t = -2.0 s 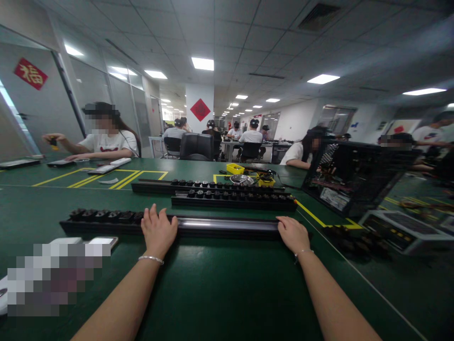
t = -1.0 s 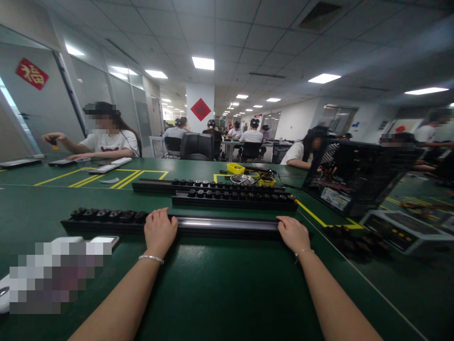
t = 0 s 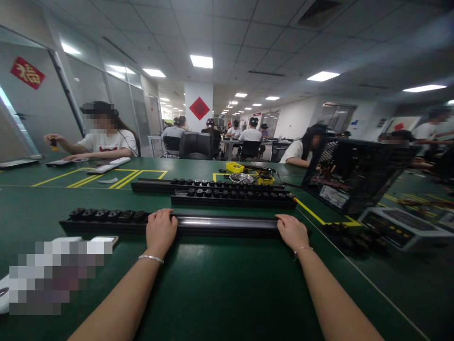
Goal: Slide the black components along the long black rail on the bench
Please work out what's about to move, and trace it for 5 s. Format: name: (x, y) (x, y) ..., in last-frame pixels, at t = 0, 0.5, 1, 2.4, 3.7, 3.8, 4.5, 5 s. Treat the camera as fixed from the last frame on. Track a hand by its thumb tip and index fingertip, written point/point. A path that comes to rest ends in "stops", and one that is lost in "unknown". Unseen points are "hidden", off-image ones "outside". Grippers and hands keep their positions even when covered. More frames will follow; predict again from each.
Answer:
small black sliding component: hidden hidden (171, 217) (174, 218) (179, 219) (180, 219) (183, 219) (184, 219)
left hand: (173, 217)/(173, 212) (172, 217)/(165, 206) (173, 218)/(170, 210) (179, 218)/(168, 211) (184, 219)/(174, 209) (184, 219)/(175, 210) (189, 221)/(179, 210) (188, 221)/(181, 211)

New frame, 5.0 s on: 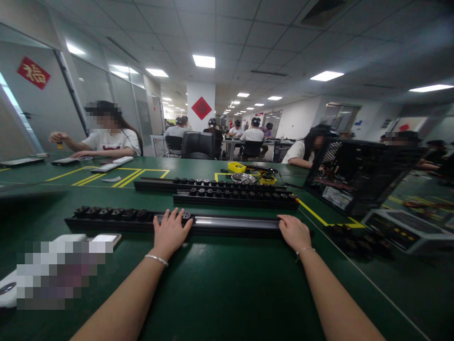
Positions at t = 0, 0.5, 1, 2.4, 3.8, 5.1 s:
small black sliding component: (187, 218) (188, 218) (190, 218) (194, 217) (199, 219) (201, 219)
left hand: (190, 220)/(183, 210) (194, 221)/(184, 210) (195, 221)/(185, 210) (195, 224)/(191, 213) (196, 224)/(194, 213) (200, 225)/(196, 215)

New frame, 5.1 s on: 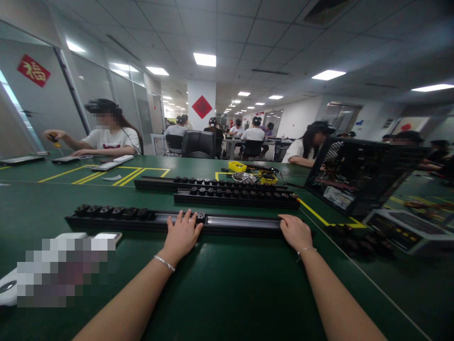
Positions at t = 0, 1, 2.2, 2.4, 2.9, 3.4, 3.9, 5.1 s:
small black sliding component: (201, 218) (204, 218) (206, 218) (206, 219) (207, 219) (209, 219) (211, 219) (214, 218)
left hand: (201, 224)/(197, 214) (204, 228)/(199, 215) (202, 231)/(201, 217) (203, 231)/(201, 218) (202, 232)/(202, 218) (203, 233)/(203, 217) (203, 233)/(204, 218) (205, 232)/(208, 218)
right hand: (283, 220)/(278, 217) (283, 220)/(278, 217) (283, 219)/(278, 217) (283, 220)/(278, 217) (283, 220)/(278, 217) (283, 219)/(278, 217) (283, 220)/(278, 217) (228, 239)/(217, 225)

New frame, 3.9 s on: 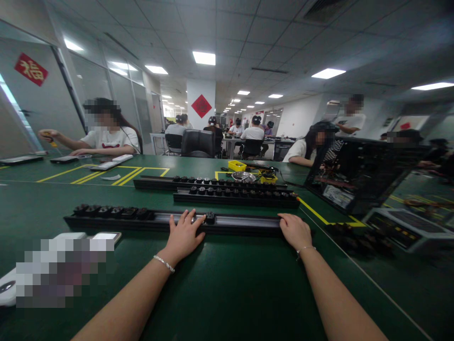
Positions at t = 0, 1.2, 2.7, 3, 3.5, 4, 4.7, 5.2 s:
small black sliding component: (211, 218) (214, 217) (217, 218) (217, 218) (218, 218) (218, 218) (221, 218) (223, 218)
right hand: (283, 219)/(278, 216) (228, 238)/(217, 224) (228, 236)/(219, 225) (229, 235)/(220, 224) (229, 235)/(220, 224) (229, 235)/(220, 224) (232, 234)/(224, 225) (234, 234)/(226, 225)

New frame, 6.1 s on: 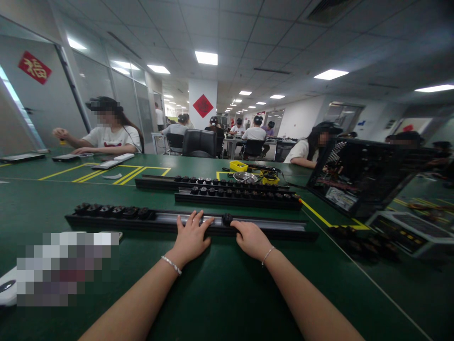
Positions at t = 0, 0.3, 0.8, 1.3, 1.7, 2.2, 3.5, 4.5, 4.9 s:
small black sliding component: (227, 220) (228, 220) (231, 220) (233, 220) (235, 220) (237, 220) (242, 221) (249, 220) (249, 221)
right hand: (239, 234)/(230, 226) (240, 234)/(230, 226) (243, 234)/(233, 227) (245, 233)/(236, 226) (247, 233)/(238, 227) (249, 233)/(240, 227) (252, 232)/(244, 229) (255, 232)/(252, 231) (257, 232)/(253, 231)

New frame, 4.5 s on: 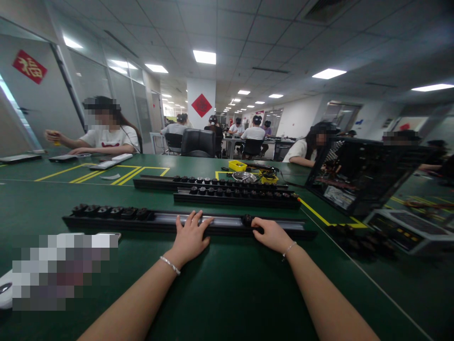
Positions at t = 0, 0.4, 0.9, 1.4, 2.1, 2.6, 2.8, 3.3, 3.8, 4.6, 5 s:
small black sliding component: (248, 220) (248, 221) (251, 221) (253, 221) (255, 222) (261, 221) (260, 221) (263, 221) (265, 222) (269, 222) (271, 223)
right hand: (255, 232)/(251, 230) (256, 231)/(252, 230) (258, 232)/(256, 231) (261, 232)/(257, 231) (267, 236)/(259, 227) (271, 235)/(263, 228) (271, 235)/(264, 228) (274, 235)/(265, 228) (276, 235)/(268, 228) (279, 235)/(272, 229) (281, 234)/(274, 229)

